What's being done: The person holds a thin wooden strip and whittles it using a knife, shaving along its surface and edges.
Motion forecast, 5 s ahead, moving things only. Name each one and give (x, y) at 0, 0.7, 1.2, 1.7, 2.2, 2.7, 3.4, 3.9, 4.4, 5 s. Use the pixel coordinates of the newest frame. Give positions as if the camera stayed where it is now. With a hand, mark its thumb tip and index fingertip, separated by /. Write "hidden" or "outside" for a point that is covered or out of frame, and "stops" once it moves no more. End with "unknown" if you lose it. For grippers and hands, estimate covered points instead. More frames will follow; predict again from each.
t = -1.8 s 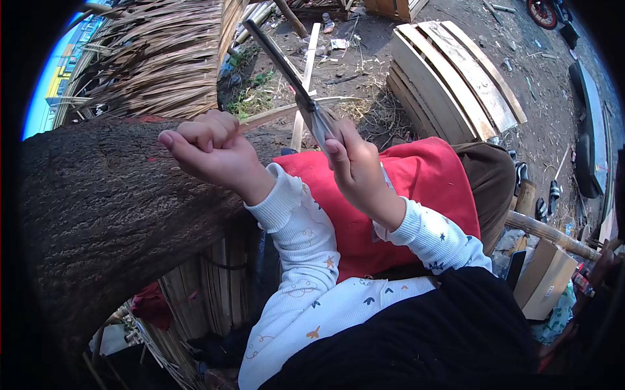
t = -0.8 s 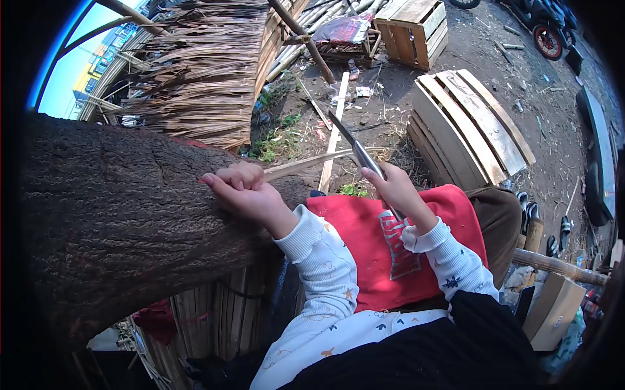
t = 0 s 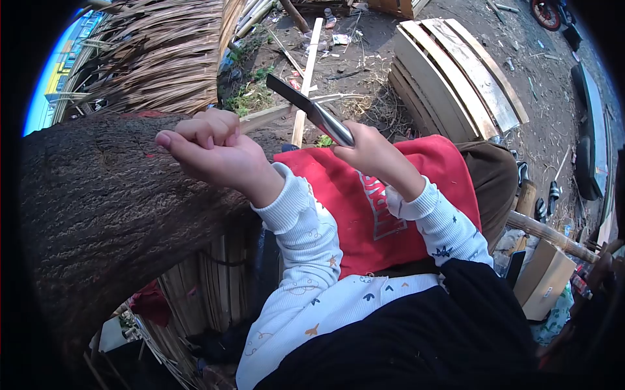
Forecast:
metal-handled knife: (317, 115) (313, 116) (338, 103) (308, 122) (324, 125) (335, 129) (327, 128) (341, 131) (331, 116) (333, 114)
thin wooden strip: (266, 115) (272, 109) (316, 108) (275, 114) (273, 116) (277, 117) (273, 109) (272, 114) (292, 110) (284, 112)
left hand: (153, 140)/(203, 147) (160, 135)/(212, 148) (198, 129)/(251, 154) (147, 148)/(191, 153) (147, 150)/(188, 152) (142, 159)/(181, 152) (150, 142)/(196, 150) (143, 148)/(187, 150) (163, 127)/(215, 138) (158, 131)/(209, 139)
right hand: (339, 150)/(346, 139) (336, 149)/(348, 141) (351, 137)/(363, 131) (326, 148)/(344, 146) (334, 147)/(350, 147) (340, 146)/(357, 151) (337, 147)/(355, 158) (350, 134)/(364, 161) (340, 136)/(350, 140) (342, 144)/(353, 142)

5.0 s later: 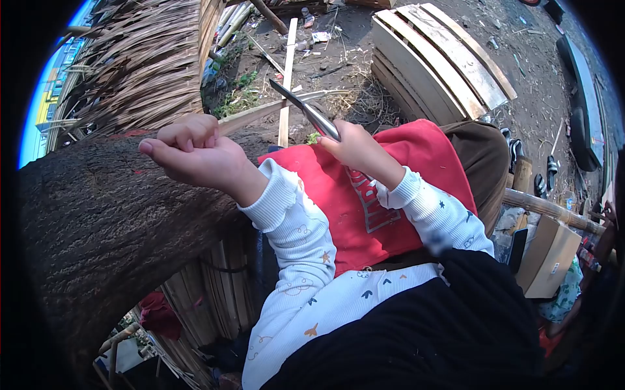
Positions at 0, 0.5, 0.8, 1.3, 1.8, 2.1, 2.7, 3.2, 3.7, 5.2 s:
metal-handled knife: (311, 111) (314, 116) (287, 95) (289, 110) (283, 118) (293, 119) (315, 118) (319, 122) (297, 100) (323, 72)
thin wooden strip: (252, 115) (250, 116) (237, 119) (243, 110) (243, 110) (247, 102) (251, 111) (234, 111) (231, 106) (299, 140)
left hand: (138, 149)/(185, 151) (137, 151)/(184, 151) (139, 150)/(194, 150) (144, 142)/(191, 150) (135, 146)/(181, 146) (138, 136)/(188, 140) (135, 147)/(177, 151) (130, 188)/(129, 132) (140, 203)/(114, 146) (269, 85)/(191, 59)
right hand: (322, 140)/(334, 136) (316, 131)/(332, 143) (314, 116)/(318, 139) (306, 130)/(322, 144) (300, 141)/(318, 144) (309, 141)/(327, 143) (320, 136)/(334, 143) (325, 136)/(341, 144) (312, 125)/(324, 138) (305, 140)/(319, 108)

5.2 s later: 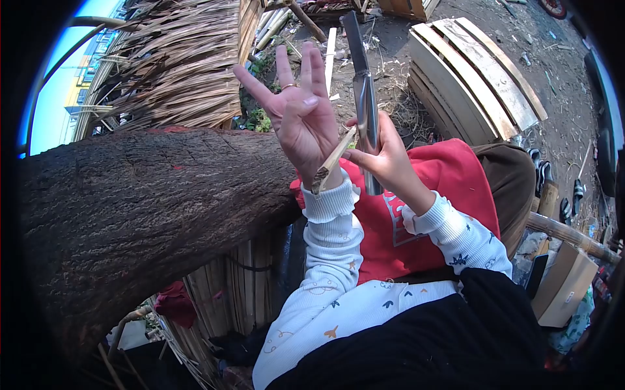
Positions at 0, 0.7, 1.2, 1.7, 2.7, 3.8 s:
metal-handled knife: (364, 90) (374, 81) (381, 77) (404, 62) (366, 87) (376, 86)
thin wooden strip: (338, 153) (348, 140) (354, 129) (290, 97) (293, 97) (295, 126)
left hand: (314, 101)/(237, 67) (281, 104)/(233, 70) (365, 163)/(334, 129) (224, 111)/(218, 106) (224, 109)/(216, 99) (198, 169)/(231, 164)
right hand: (344, 154)/(359, 124) (353, 141)/(367, 119) (360, 131)/(371, 111) (399, 130)/(395, 108) (374, 126)/(370, 138) (376, 121)/(379, 131)

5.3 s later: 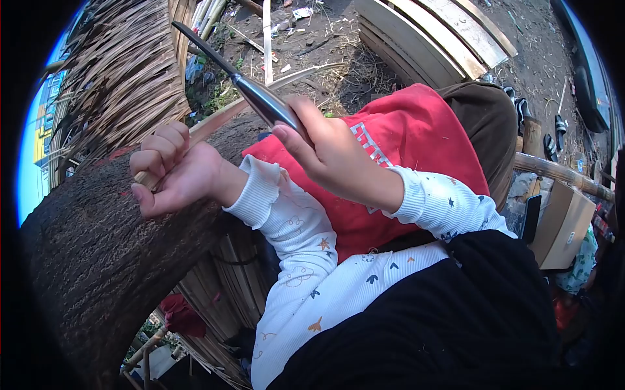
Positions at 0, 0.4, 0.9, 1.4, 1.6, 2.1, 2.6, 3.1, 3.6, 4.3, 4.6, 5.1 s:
metal-handled knife: (248, 88) (278, 108) (276, 112) (292, 52) (290, 58) (280, 84) (289, 74) (286, 76) (291, 75) (294, 74) (291, 65) (279, 57)
thin wooden strip: (225, 115) (225, 116) (227, 117) (269, 98) (267, 102) (236, 112) (238, 113) (227, 118) (233, 118) (236, 113) (256, 111) (240, 110)
left hand: (129, 188)/(163, 168) (129, 186)/(159, 173) (125, 189)/(153, 178) (176, 182)/(221, 155) (177, 188)/(220, 161) (133, 189)/(164, 171) (126, 211)/(153, 196) (127, 215)/(153, 199) (129, 214)/(157, 198) (141, 188)/(175, 170) (172, 201)/(210, 176) (145, 182)/(181, 160)
right hand: (282, 133)/(292, 126) (296, 132)/(312, 133) (298, 139)/(313, 129) (300, 95)/(305, 78) (300, 98)/(306, 79) (300, 114)/(307, 99) (303, 106)/(314, 92) (303, 109)/(313, 96) (305, 107)/(316, 95) (307, 105)/(319, 95) (304, 102)/(314, 85) (295, 98)/(306, 78)

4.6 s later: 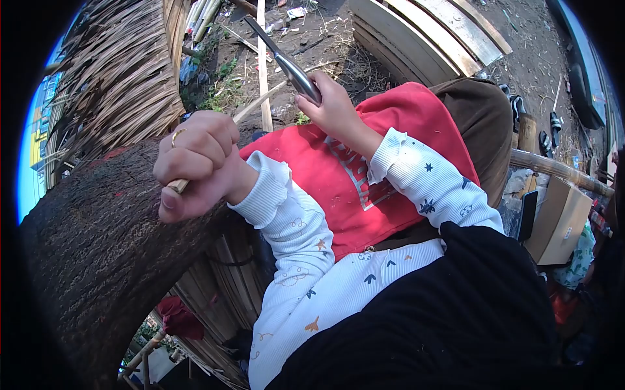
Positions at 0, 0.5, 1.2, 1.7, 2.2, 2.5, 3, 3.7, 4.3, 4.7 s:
metal-handled knife: (284, 63) (273, 55) (284, 106) (280, 114) (288, 110) (282, 112) (285, 116) (297, 92) (303, 88) (301, 96)
thin wooden strip: (249, 108) (233, 107) (219, 110) (217, 122) (227, 120) (219, 132) (218, 141) (230, 120) (235, 118) (238, 136)
left hand: (164, 198)/(203, 173) (137, 180)/(174, 158) (131, 181)/(157, 173) (119, 209)/(144, 195) (119, 199)/(145, 189) (117, 236)/(141, 221) (117, 245)/(146, 225) (115, 207)/(148, 192) (118, 194)/(152, 180) (114, 219)/(146, 208)
right hand: (298, 100)/(308, 83) (289, 95)/(300, 75) (296, 128)/(311, 124) (298, 138)/(311, 129) (303, 133)/(317, 125) (300, 135)/(313, 126) (301, 137)/(314, 128) (312, 115)/(327, 112) (317, 111)/(333, 106) (318, 118)/(331, 111)

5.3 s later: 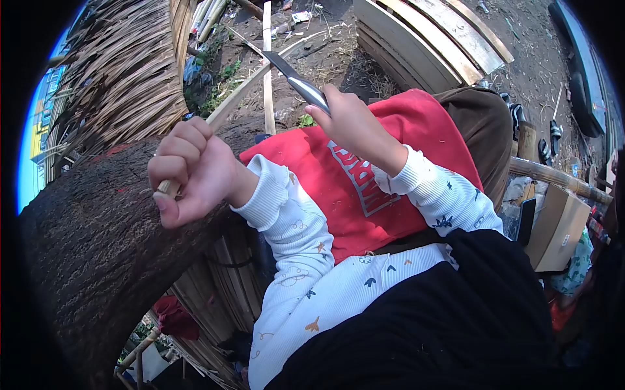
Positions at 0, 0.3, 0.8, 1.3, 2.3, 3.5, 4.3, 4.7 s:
metal-handled knife: (298, 83) (298, 82) (305, 79) (293, 68) (286, 72) (292, 59) (289, 67) (291, 65)
thin wooden strip: (232, 100) (258, 88) (269, 96) (263, 112) (243, 149) (282, 84) (267, 121) (254, 131)
left hand: (154, 201)/(182, 174) (178, 138)/(206, 130) (165, 151)/(196, 138) (149, 200)/(190, 179) (149, 321)/(164, 289) (197, 139)/(229, 129) (153, 220)/(196, 202) (149, 268)/(183, 237)
right hand: (311, 108)/(327, 104) (313, 106)/(330, 104) (316, 101)/(334, 101) (309, 98)/(325, 97) (303, 100)/(319, 97) (308, 94)/(323, 92) stops

